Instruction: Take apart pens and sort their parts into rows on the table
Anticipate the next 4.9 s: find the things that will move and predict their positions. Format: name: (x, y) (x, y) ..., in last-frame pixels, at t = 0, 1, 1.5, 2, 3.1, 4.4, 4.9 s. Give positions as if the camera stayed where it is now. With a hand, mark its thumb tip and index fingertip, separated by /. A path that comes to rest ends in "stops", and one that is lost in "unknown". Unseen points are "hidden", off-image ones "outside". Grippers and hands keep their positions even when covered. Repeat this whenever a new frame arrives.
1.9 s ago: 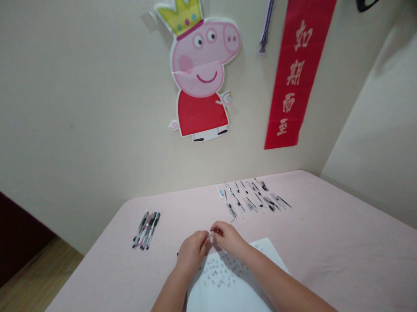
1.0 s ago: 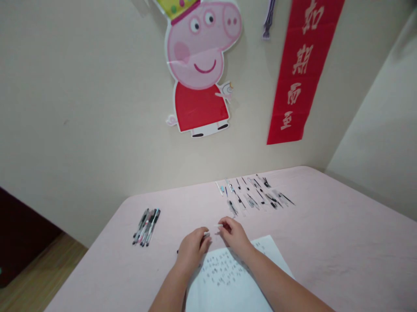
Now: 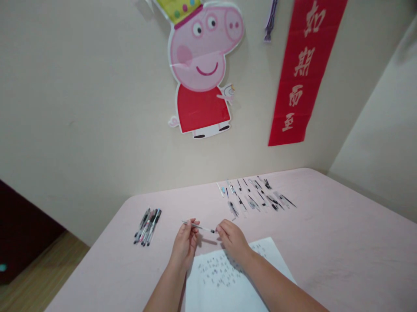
left hand: (192, 222)/(194, 220) (198, 224)/(195, 226) (204, 230)/(202, 227) (204, 229)/(202, 231) (203, 229)/(201, 231) (205, 231)/(205, 231) (207, 234)/(206, 227)
right hand: (218, 227)/(217, 237) (215, 235)/(216, 239) (215, 236)/(217, 240) (214, 236)/(215, 236) (216, 236)/(215, 235) stops

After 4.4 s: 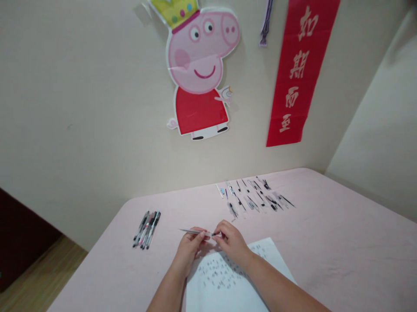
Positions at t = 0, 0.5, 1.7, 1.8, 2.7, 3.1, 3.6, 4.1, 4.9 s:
clear pen barrel: (196, 232) (197, 233) (191, 230) (190, 229) (209, 233) (207, 233) (207, 232) (219, 229) hidden
thin black ink refill: hidden hidden hidden hidden (202, 222) (202, 222) (202, 222) (214, 223) (217, 227)
left hand: (205, 232)/(205, 233) (208, 235)/(207, 228) (203, 229)/(201, 232) (200, 227)/(198, 229) (211, 233)/(202, 223) (214, 239)/(213, 240) (216, 238)/(214, 238) (222, 240)/(214, 236) (212, 239)/(213, 235)
right hand: (215, 237)/(215, 238) (217, 235)/(216, 236) (216, 236)/(213, 235) (217, 235)/(214, 236) (222, 226)/(218, 230) (219, 229)/(216, 234) (219, 230)/(215, 236) (232, 227)/(230, 232) (225, 234)/(219, 235)

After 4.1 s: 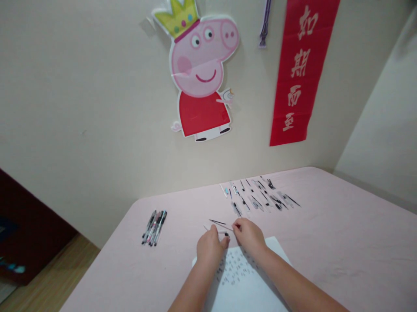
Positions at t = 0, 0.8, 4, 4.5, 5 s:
thin black ink refill: (218, 222) (220, 225) (218, 189) stops
left hand: (226, 238)/(218, 235) (216, 237)/(217, 233) unknown
right hand: (235, 226)/(234, 231) (229, 233)/(222, 233) (207, 260)/(198, 253) (209, 279)/(197, 260) (223, 279)/(202, 257)

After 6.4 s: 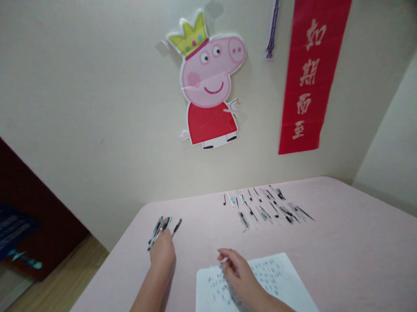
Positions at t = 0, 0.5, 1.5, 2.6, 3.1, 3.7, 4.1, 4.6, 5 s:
clear pen with black grip: (173, 232) (220, 245) (210, 256) (210, 262) (209, 263) (209, 263) (207, 261) stops
pen cap with black clip: (179, 224) (233, 239) (226, 254) (228, 254) (229, 254) (229, 253) (231, 252) (231, 245) (228, 241)
left hand: (166, 238)/(171, 237) (210, 252)/(218, 251) (218, 258)/(224, 254) (220, 260)/(225, 262) (219, 261)/(225, 262) (221, 260)/(225, 260) (221, 257)/(223, 247) (216, 254)/(217, 251) (217, 258)/(223, 257)
right hand: (224, 266)/(218, 254) (237, 245)/(236, 234) (226, 253)/(226, 254) (226, 251)/(226, 257) (227, 252)/(226, 257) (227, 252)/(227, 257) (228, 250)/(227, 254) (235, 253)/(227, 243) (232, 251)/(226, 245)

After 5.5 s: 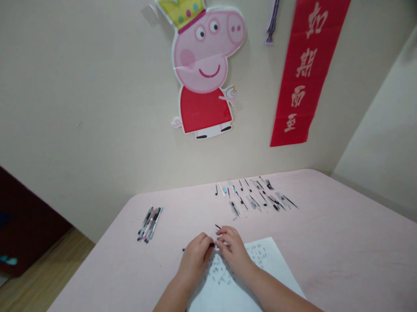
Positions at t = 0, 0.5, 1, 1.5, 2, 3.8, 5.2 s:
clear pen with black grip: (199, 247) (199, 244) (199, 242) (198, 242) (193, 238) (199, 245) (200, 245)
pen cap with black clip: (220, 228) (220, 227) (219, 228) (220, 227) (220, 228) (220, 228) (212, 219)
thin black ink refill: hidden hidden hidden (219, 242) (213, 237) (207, 237) (210, 223)
left hand: (209, 247)/(216, 249) (210, 245)/(216, 246) (211, 246)/(215, 246) (208, 244)/(214, 242) (201, 241)/(208, 239) (196, 231)/(196, 232) (193, 232)/(196, 231)
right hand: (219, 242)/(217, 246) (219, 240)/(216, 243) (218, 245)/(215, 241) (222, 244)/(218, 243) (225, 241)/(221, 240) (225, 240)/(221, 238) (219, 222)/(216, 224)

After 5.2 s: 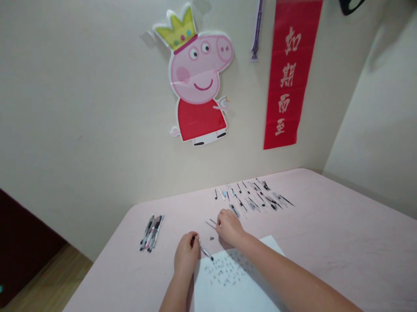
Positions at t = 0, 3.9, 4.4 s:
clear pen with black grip: (203, 250) (205, 195) (205, 195)
pen cap with black clip: (214, 222) (208, 199) (208, 199)
right hand: (220, 225)/(217, 227) (208, 200)/(206, 201) (210, 201)/(207, 201)

